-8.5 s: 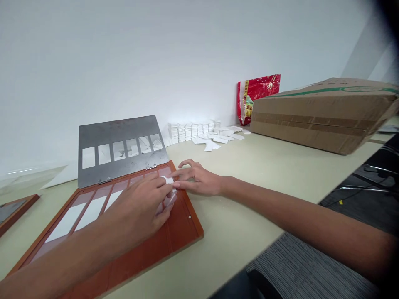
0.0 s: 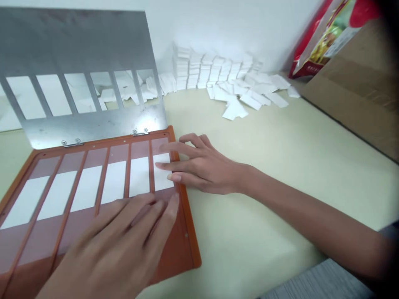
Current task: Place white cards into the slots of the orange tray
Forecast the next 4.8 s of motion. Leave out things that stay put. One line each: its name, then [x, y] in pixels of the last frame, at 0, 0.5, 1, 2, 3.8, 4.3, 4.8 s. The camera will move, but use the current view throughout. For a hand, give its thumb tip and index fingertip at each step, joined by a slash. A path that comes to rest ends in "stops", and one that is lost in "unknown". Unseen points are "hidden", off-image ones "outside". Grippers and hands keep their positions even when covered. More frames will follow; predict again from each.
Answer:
left hand: [137, 235]/[174, 206] [139, 203]/[166, 186] [153, 169]/[162, 143] [154, 162]/[150, 152] unknown
right hand: [171, 179]/[161, 173] [172, 177]/[158, 171] [174, 169]/[161, 143] [177, 195]/[167, 185] [177, 199]/[161, 182] [176, 198]/[160, 182] [176, 196]/[160, 182]

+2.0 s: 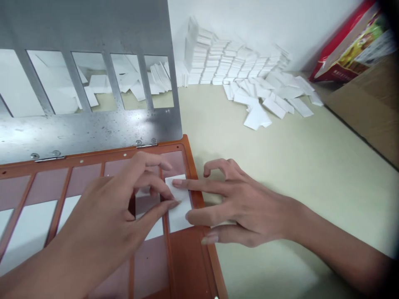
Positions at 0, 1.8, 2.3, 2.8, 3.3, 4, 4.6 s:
right hand: [204, 244]/[186, 222] [204, 251]/[177, 218] [204, 250]/[177, 218] [203, 246]/[177, 219] [203, 244]/[176, 220] [206, 251]/[176, 220] [211, 257]/[192, 190]

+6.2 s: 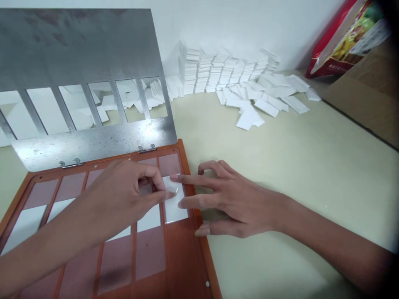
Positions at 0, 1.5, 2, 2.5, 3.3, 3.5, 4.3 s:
right hand: [198, 240]/[180, 208] [195, 236]/[176, 205] [195, 237]/[176, 203] [196, 241]/[175, 204] [197, 231]/[177, 204] [197, 231]/[177, 204] [198, 237]/[177, 205]

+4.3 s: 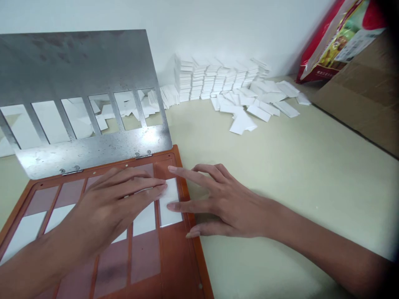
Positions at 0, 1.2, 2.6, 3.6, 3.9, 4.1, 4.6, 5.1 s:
white card with clear plastic wrapper: [170, 202] [169, 202] [169, 203] [167, 203] [167, 205] [165, 208] [162, 229] outside
right hand: [190, 240]/[171, 209] [190, 238]/[171, 209] [184, 231]/[170, 198] [180, 222]/[172, 203] [171, 220]/[165, 207] [155, 203]/[156, 192] [167, 251]/[164, 203] outside

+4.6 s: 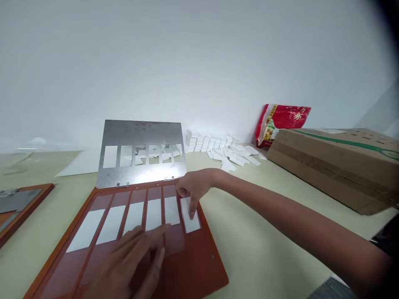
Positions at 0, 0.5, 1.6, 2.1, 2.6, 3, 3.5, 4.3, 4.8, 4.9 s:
white card with clear plastic wrapper: [190, 214] [184, 251] [238, 214] [257, 207] [259, 209] [269, 214] [242, 249] [186, 296] hidden hidden
left hand: [155, 251]/[161, 236] [180, 251]/[173, 230] [158, 233]/[157, 209] [156, 220]/[154, 206] [156, 225]/[154, 209] [160, 237]/[156, 214] [162, 243]/[166, 231] [172, 274]/[165, 287] [143, 246]/[125, 293] [139, 245]/[116, 294]
right hand: [194, 227]/[191, 199] [182, 270]/[184, 242] [234, 221]/[238, 221] [252, 214]/[256, 215] [258, 215]/[258, 214] [265, 217]/[264, 215] [239, 255]/[244, 253] outside [229, 149]/[228, 149] [221, 154]/[221, 154]

